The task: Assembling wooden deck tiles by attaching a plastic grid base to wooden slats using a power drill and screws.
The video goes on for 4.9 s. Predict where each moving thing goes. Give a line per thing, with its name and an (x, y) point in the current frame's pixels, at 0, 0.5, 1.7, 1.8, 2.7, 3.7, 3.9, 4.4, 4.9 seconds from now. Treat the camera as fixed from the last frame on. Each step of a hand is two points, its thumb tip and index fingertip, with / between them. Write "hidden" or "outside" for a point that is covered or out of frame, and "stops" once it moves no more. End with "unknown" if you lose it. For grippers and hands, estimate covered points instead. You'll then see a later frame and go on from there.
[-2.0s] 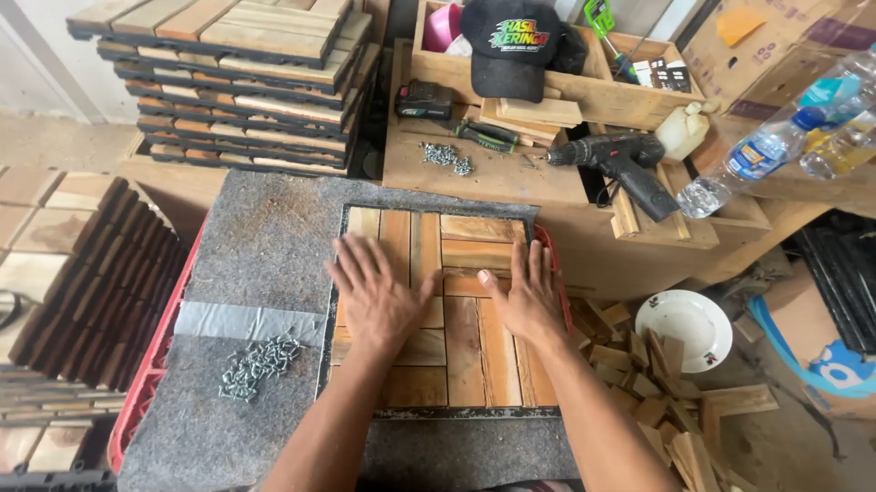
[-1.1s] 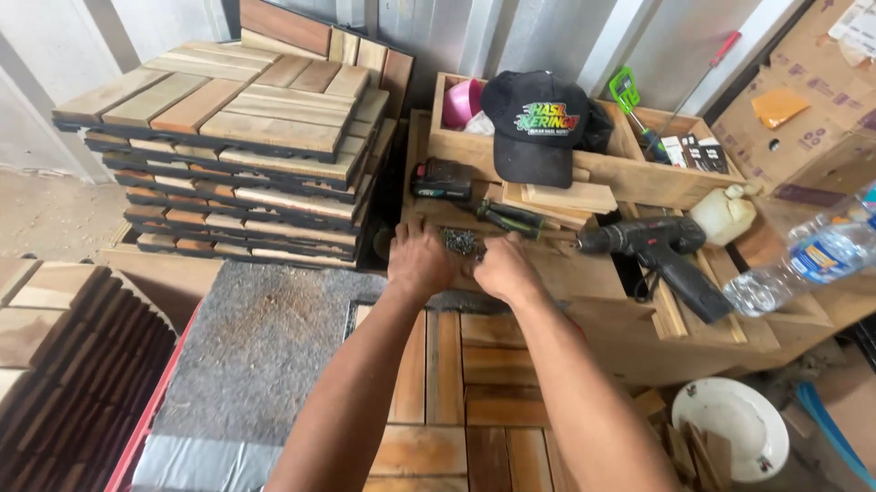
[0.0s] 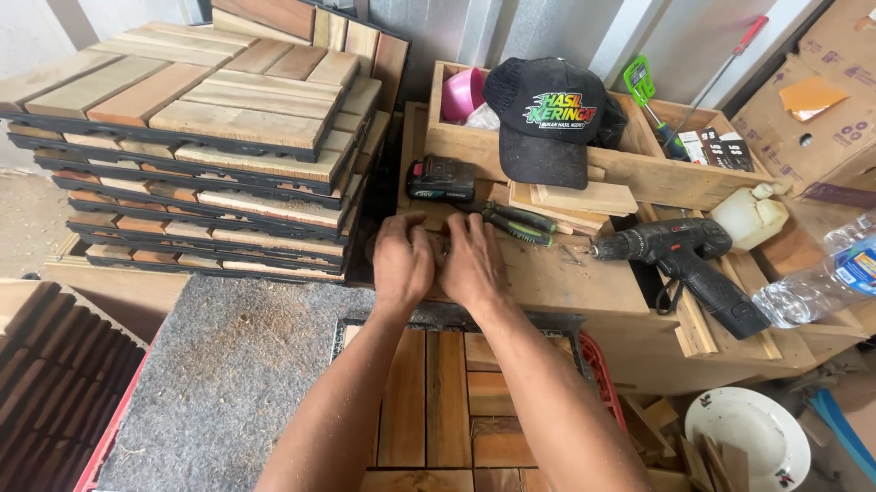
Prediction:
handful of silver screws: (441, 247) hidden (499, 224) (502, 226) outside hidden hidden hidden hidden
left hand: (416, 231)/(423, 218) (419, 230)/(424, 223) (419, 228)/(425, 229) (427, 225)/(430, 224) outside outside outside outside outside/(360, 434)
right hand: (435, 243)/(450, 236) (449, 250)/(443, 242) (504, 199)/(501, 211) (505, 199)/(505, 216) outside outside outside outside/(492, 489) (574, 464)/(589, 438)

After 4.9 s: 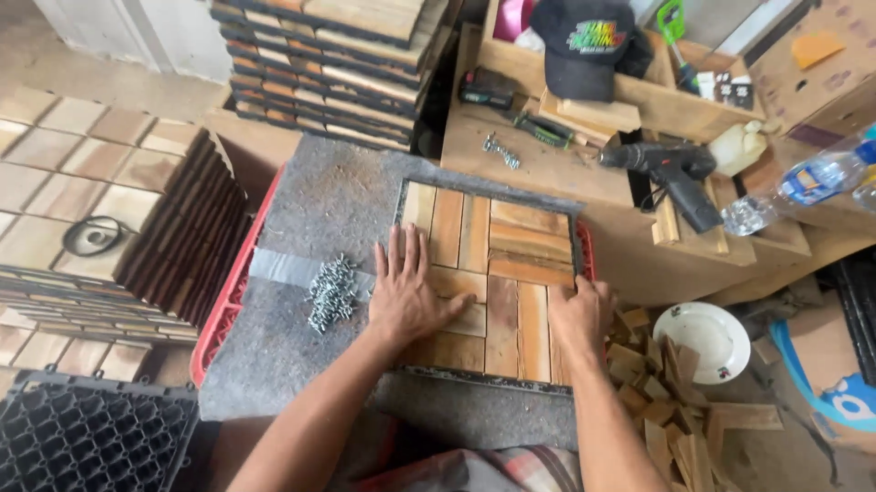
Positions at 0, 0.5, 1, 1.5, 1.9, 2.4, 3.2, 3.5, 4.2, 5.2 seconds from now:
black plastic grid base: (90, 437) (90, 437) (90, 437) (90, 437) (90, 437) (90, 437) (45, 441) outside outside (489, 316)
left hand: (473, 303)/(423, 235) (479, 291)/(428, 224) (496, 259)/(477, 217) (493, 367)/(467, 278) (300, 452)/(283, 409) outside outside outside outside (430, 358)/(415, 312)
right hand: (560, 288)/(574, 282) (559, 268)/(568, 271) (518, 258)/(543, 227) (476, 324)/(501, 267) (345, 447)/(324, 381) outside outside/(182, 443) (161, 491)/(173, 441) (142, 468)/(129, 432) (627, 444)/(628, 421)

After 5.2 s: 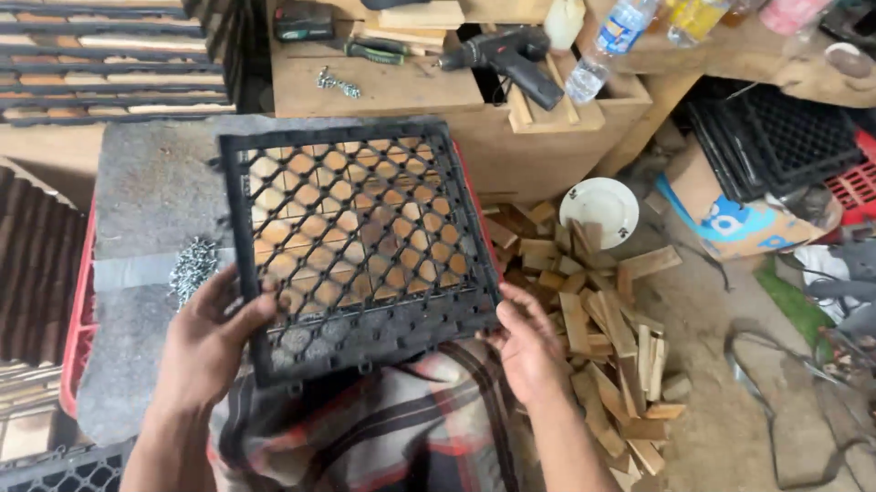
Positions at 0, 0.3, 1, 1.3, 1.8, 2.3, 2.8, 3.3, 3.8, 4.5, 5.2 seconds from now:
black plastic grid base: (356, 246) (359, 223) (350, 211) stops
left hand: (277, 298)/(260, 263) (282, 258)/(210, 230) (327, 314)/(263, 242) (366, 255)/(326, 202) (371, 258)/(334, 203) (369, 195)/(312, 159) (365, 179)/(308, 145) (363, 175)/(308, 145) (358, 173)/(309, 144) (371, 246)/(319, 210) (366, 250)/(318, 202)
right hand: (500, 310)/(500, 292) (467, 285)/(475, 261) (459, 273)/(462, 241) (458, 273)/(456, 251) (389, 187)/(405, 152) (374, 179)/(398, 152) (361, 133)/(390, 112) (379, 208)/(405, 176) (384, 216)/(400, 186) (370, 179)/(394, 152) (411, 215)/(413, 180)

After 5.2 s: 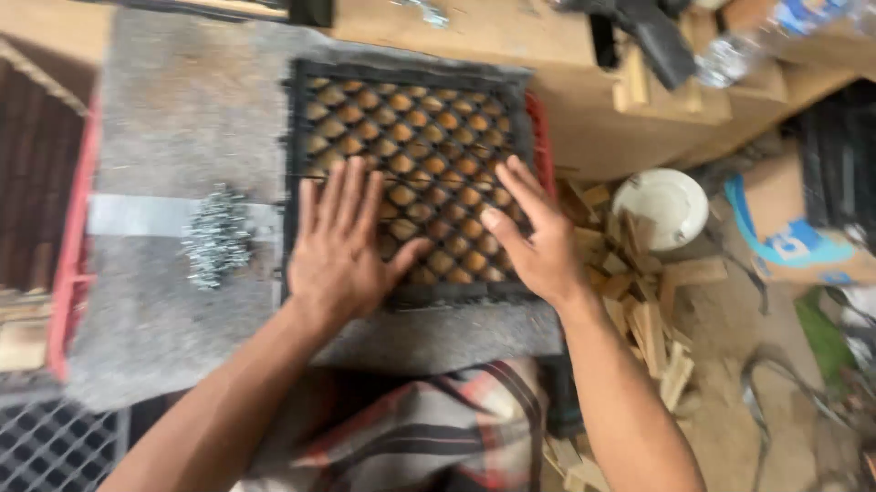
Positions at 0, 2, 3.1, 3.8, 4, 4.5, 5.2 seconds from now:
blue cordless drill: hidden hidden (523, 345) (529, 269) (476, 249) (430, 236) (357, 239)
small silver screw: hidden hidden (326, 285) (333, 266) (313, 279) (298, 292) hidden
left hand: (424, 245)/(374, 173) (206, 264)/(199, 251) (298, 274)/(321, 276) (251, 281)/(265, 244) (295, 298)/(307, 232) (303, 297)/(312, 237) (303, 296)/(312, 238)

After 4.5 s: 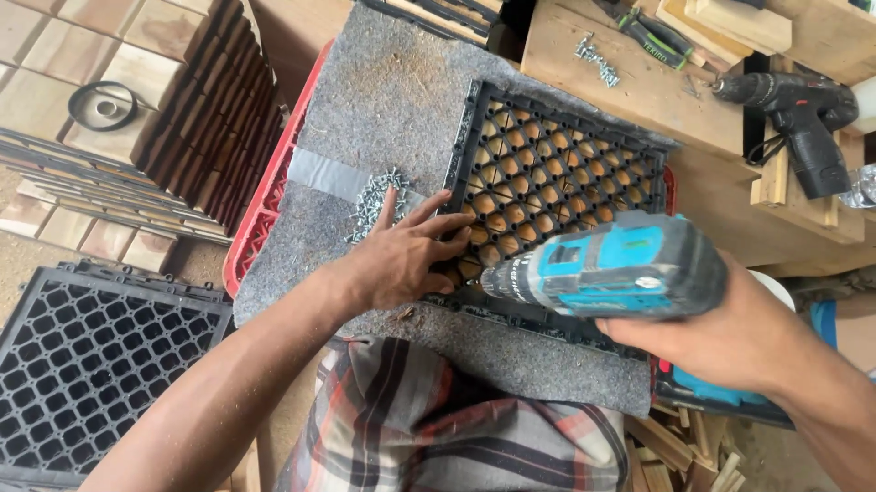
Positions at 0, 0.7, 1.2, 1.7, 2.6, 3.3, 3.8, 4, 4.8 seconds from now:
blue cordless drill: (616, 271) (557, 254) (670, 289) (737, 394) (706, 421) (710, 319) (666, 304) (646, 306) (786, 375)
left hand: (451, 289)/(470, 238) (450, 287)/(468, 238) (388, 223)/(372, 190) (474, 252)/(475, 241) (530, 289)/(539, 306) (517, 327)/(526, 261) (518, 327)/(528, 261) (518, 326)/(527, 260) (393, 220)/(390, 208)
right hand: (603, 326)/(607, 238) (574, 314)/(537, 246) (638, 341)/(638, 281) (664, 410)/(664, 374) (825, 449)/(792, 397) (686, 371)/(668, 315) (667, 356)/(635, 293) (650, 356)/(605, 287) (725, 402)/(748, 356)

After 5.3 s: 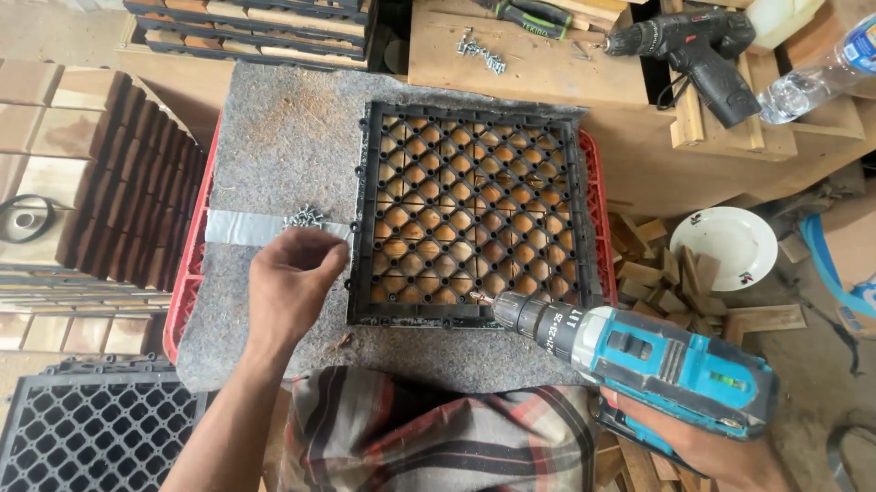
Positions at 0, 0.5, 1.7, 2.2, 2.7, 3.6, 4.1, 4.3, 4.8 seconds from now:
blue cordless drill: (654, 365) (630, 369) (667, 308) (617, 284) (590, 308) (673, 383) (673, 400) (678, 406) (695, 400)
small silver screw: hidden (447, 277) (500, 297) hidden hidden hidden hidden hidden hidden
left hand: (348, 252)/(342, 245) (436, 266)/(452, 268) (477, 338)/(467, 251) (475, 328)/(463, 253) (473, 332)/(460, 253) (519, 235)/(540, 242) (521, 236)/(547, 241) (517, 233)/(547, 239) (512, 239)/(544, 242)
right hand: (614, 397)/(619, 357) (645, 464)/(649, 401) (647, 360)/(642, 310) (619, 339)/(603, 290) (608, 345)/(545, 286) (620, 443)/(659, 408) outside/(670, 464) (680, 487)/(690, 439) (711, 413)/(707, 344)

